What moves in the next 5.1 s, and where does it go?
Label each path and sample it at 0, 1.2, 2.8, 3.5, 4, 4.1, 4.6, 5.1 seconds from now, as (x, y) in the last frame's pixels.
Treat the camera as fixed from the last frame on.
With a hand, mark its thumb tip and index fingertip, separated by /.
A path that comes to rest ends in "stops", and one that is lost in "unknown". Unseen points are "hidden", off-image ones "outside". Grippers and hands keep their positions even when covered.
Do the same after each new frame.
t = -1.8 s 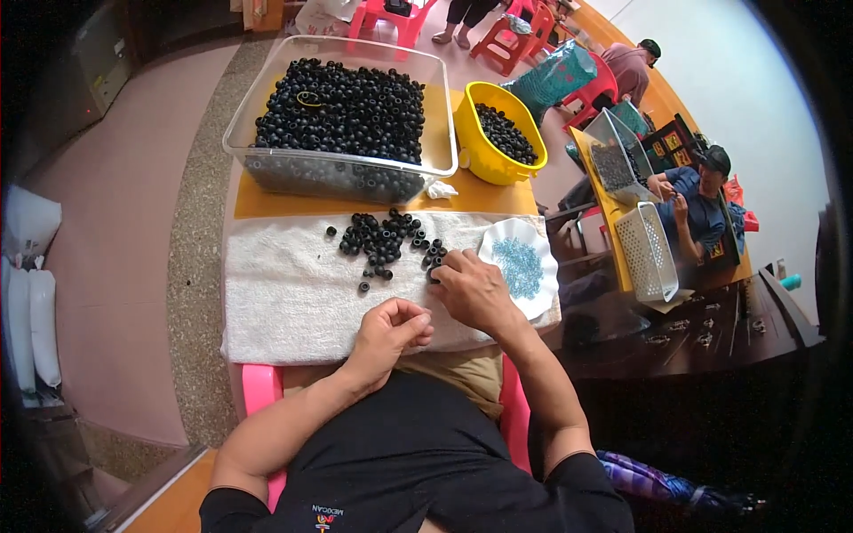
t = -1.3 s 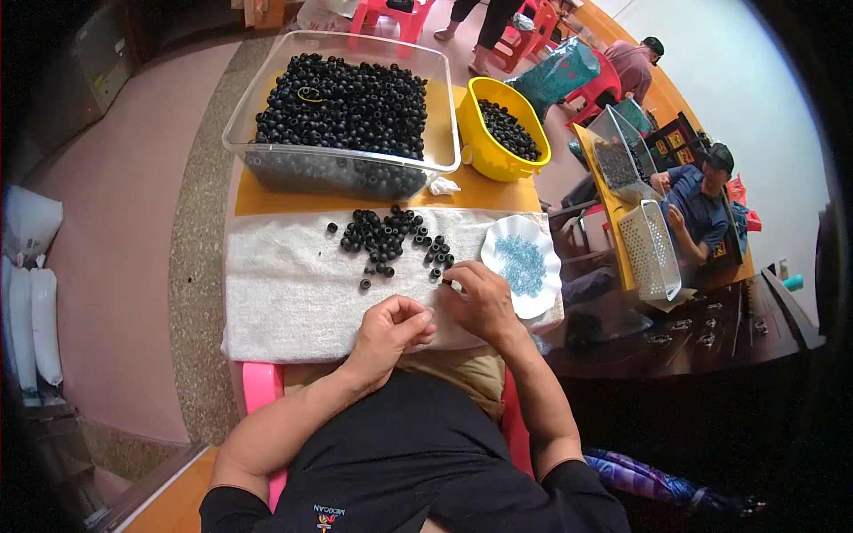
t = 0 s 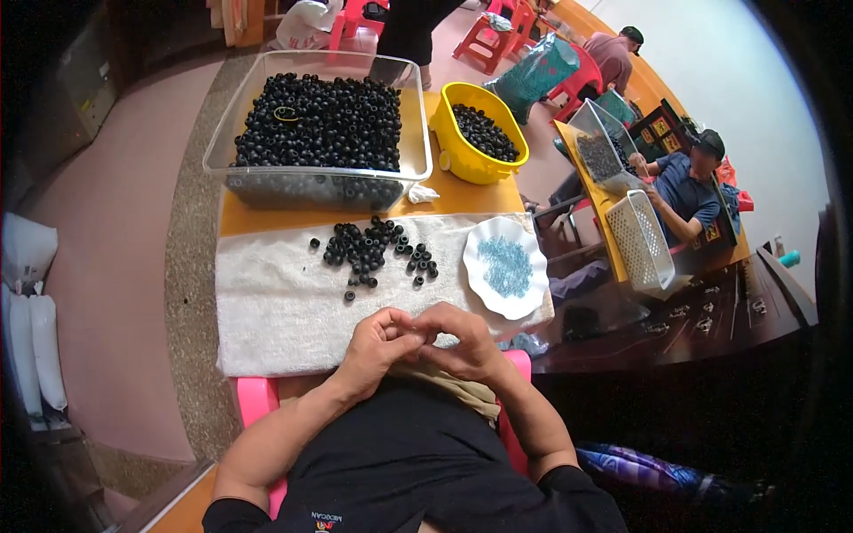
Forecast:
black plastic ring cap: hidden hidden (417, 330) (416, 330) (421, 334) (421, 333) (430, 347) (426, 343)
left hand: (416, 338)/(416, 324) (408, 330)/(406, 325) (414, 331)/(411, 328) (415, 330)/(411, 329) (415, 333)/(415, 329) (416, 334)/(418, 330) (424, 343)/(423, 340) (422, 343)/(421, 341)
right hand: (420, 349)/(416, 324) (416, 345)/(417, 327) (488, 263)/(489, 261) (500, 272)/(497, 262) (433, 334)/(431, 330) stops

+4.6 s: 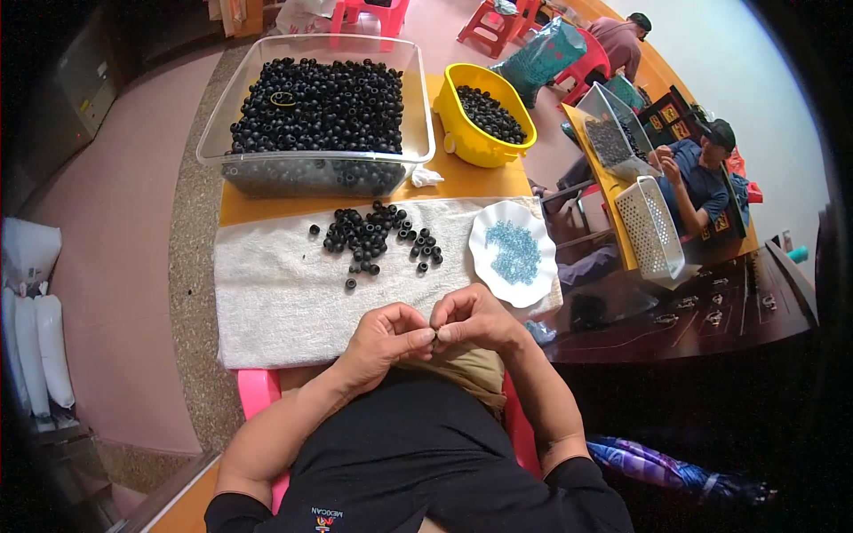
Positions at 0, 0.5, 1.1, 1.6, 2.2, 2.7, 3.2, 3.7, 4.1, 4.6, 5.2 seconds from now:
black plastic ring cap: (435, 336) (431, 332) (433, 330) (434, 328) hidden hidden hidden hidden (425, 311) (428, 322) (426, 321)
small black plastic insert: hidden hidden hidden hidden hidden (420, 270) (425, 289) (426, 300) (429, 304) (431, 318) (428, 318)
left hand: (428, 332)/(428, 328) (427, 332)/(425, 329) (421, 322)/(419, 321) (429, 327)/(431, 320) (432, 328)/(432, 324) (426, 324)/(426, 320) (423, 322)/(422, 318) (423, 321)/(427, 296) (423, 322)/(426, 306) (424, 322)/(424, 317) (426, 328)/(426, 322)
right hand: (440, 334)/(437, 325) (438, 328)/(434, 324) (430, 329)/(429, 317) (379, 273)/(373, 261) (392, 270)/(387, 257) (424, 281)/(421, 272) (430, 294)/(425, 289) (430, 301)/(432, 297) (434, 305)/(435, 302) (436, 316)/(437, 315) (433, 320)/(435, 322)

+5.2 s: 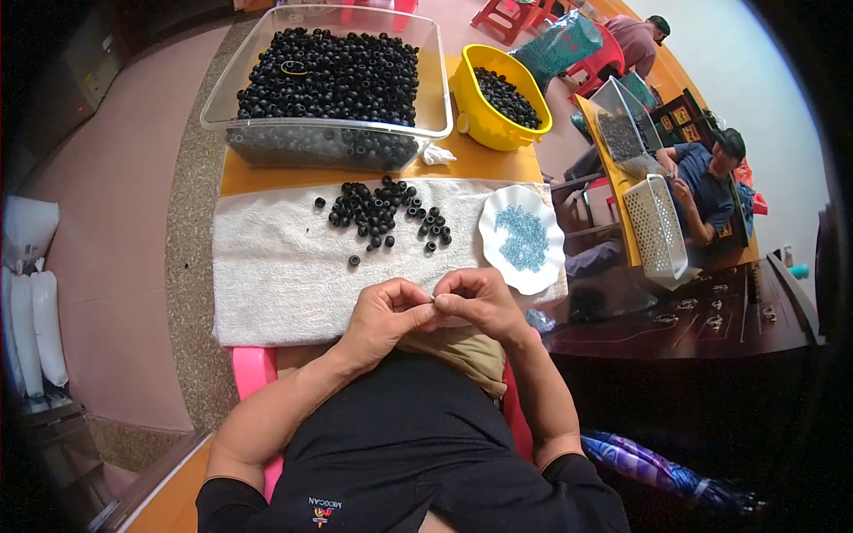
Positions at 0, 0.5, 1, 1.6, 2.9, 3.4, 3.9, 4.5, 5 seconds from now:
black plastic ring cap: (432, 302) (433, 300) (435, 302) (432, 300) (438, 292) (454, 268) (546, 112) hidden hidden
small black plastic insert: (433, 300) (434, 298) (436, 300) (434, 297) (438, 291) (455, 267) (546, 111) hidden hidden
right hand: (439, 302)/(440, 304) (441, 301)/(438, 291) (444, 302)/(440, 296) (431, 313)/(437, 290) (434, 299)/(447, 275) (452, 278)/(462, 258) (541, 111)/(549, 100) (401, 254)/(396, 237) (409, 246)/(406, 237)

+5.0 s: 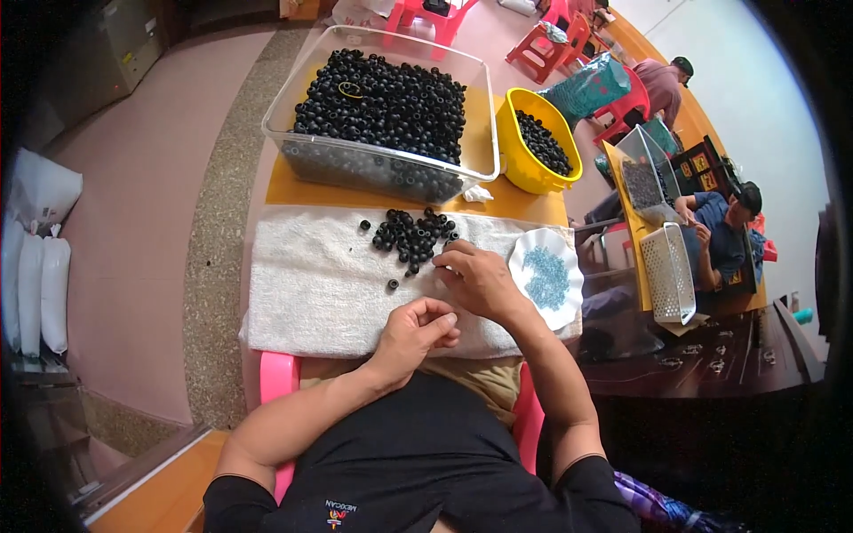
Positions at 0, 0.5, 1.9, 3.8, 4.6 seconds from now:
left hand: (451, 315)/(453, 314) (447, 313)/(447, 300) (455, 334)/(453, 323) stops
right hand: (443, 275)/(441, 266) (451, 303)/(448, 300) (529, 274)/(528, 269) (534, 277)/(534, 269) (469, 329)/(466, 322)

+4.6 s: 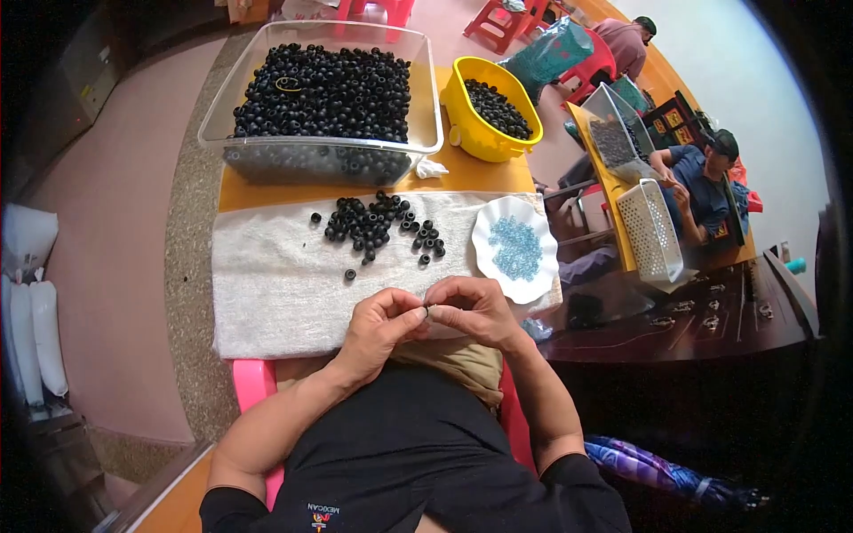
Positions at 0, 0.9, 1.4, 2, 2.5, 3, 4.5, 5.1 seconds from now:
black plastic ring cap: (426, 310) (436, 330) (439, 342) (435, 328) (436, 329) (436, 329) hidden (430, 316)
small black plastic insert: (365, 261) (365, 261) (365, 261) (365, 261) (388, 263) (410, 264) (423, 290) (432, 312)
left hand: (420, 313)/(420, 305) (429, 327)/(425, 317) (432, 339)/(429, 325) (427, 329)/(424, 319) unknown
right hand: (435, 312)/(432, 305) (442, 333)/(437, 326) (442, 343)/(443, 338) (425, 288)/(422, 280) (387, 269)/(379, 258) (415, 273)/(414, 262) (429, 298)/(428, 291) (438, 320)/(437, 315)

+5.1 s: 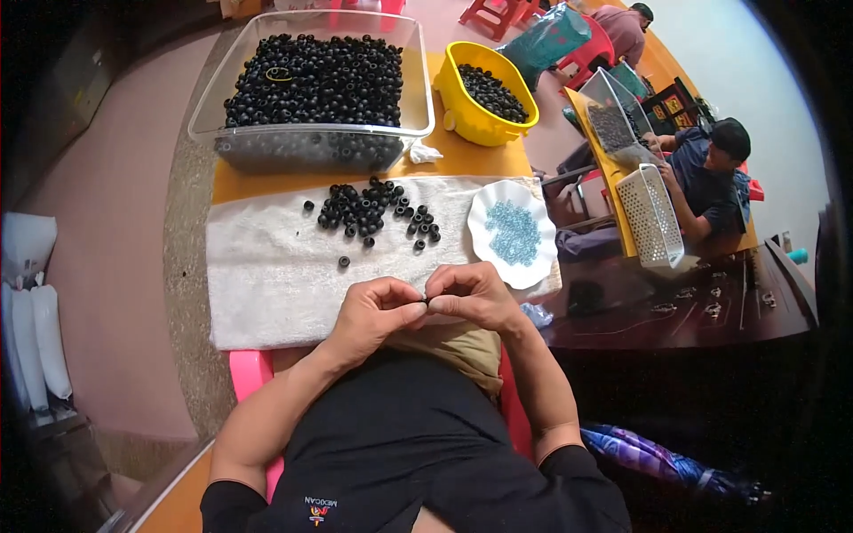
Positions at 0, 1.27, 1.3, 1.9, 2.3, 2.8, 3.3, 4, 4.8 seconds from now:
left hand: (420, 309)/(420, 300) (419, 308)/(415, 299) (419, 308)/(415, 299) (415, 299)/(409, 295) (413, 297)/(410, 291) (411, 300)/(404, 292) (409, 289)/(411, 284) (409, 289)/(411, 285) (409, 294)/(405, 290)
right hand: (434, 307)/(432, 302) (431, 302)/(427, 296) (431, 301)/(428, 296) (422, 313)/(420, 289) (415, 312)/(419, 289) (411, 314)/(416, 287) (419, 305)/(426, 278) (419, 306)/(426, 278) (415, 308)/(419, 287)

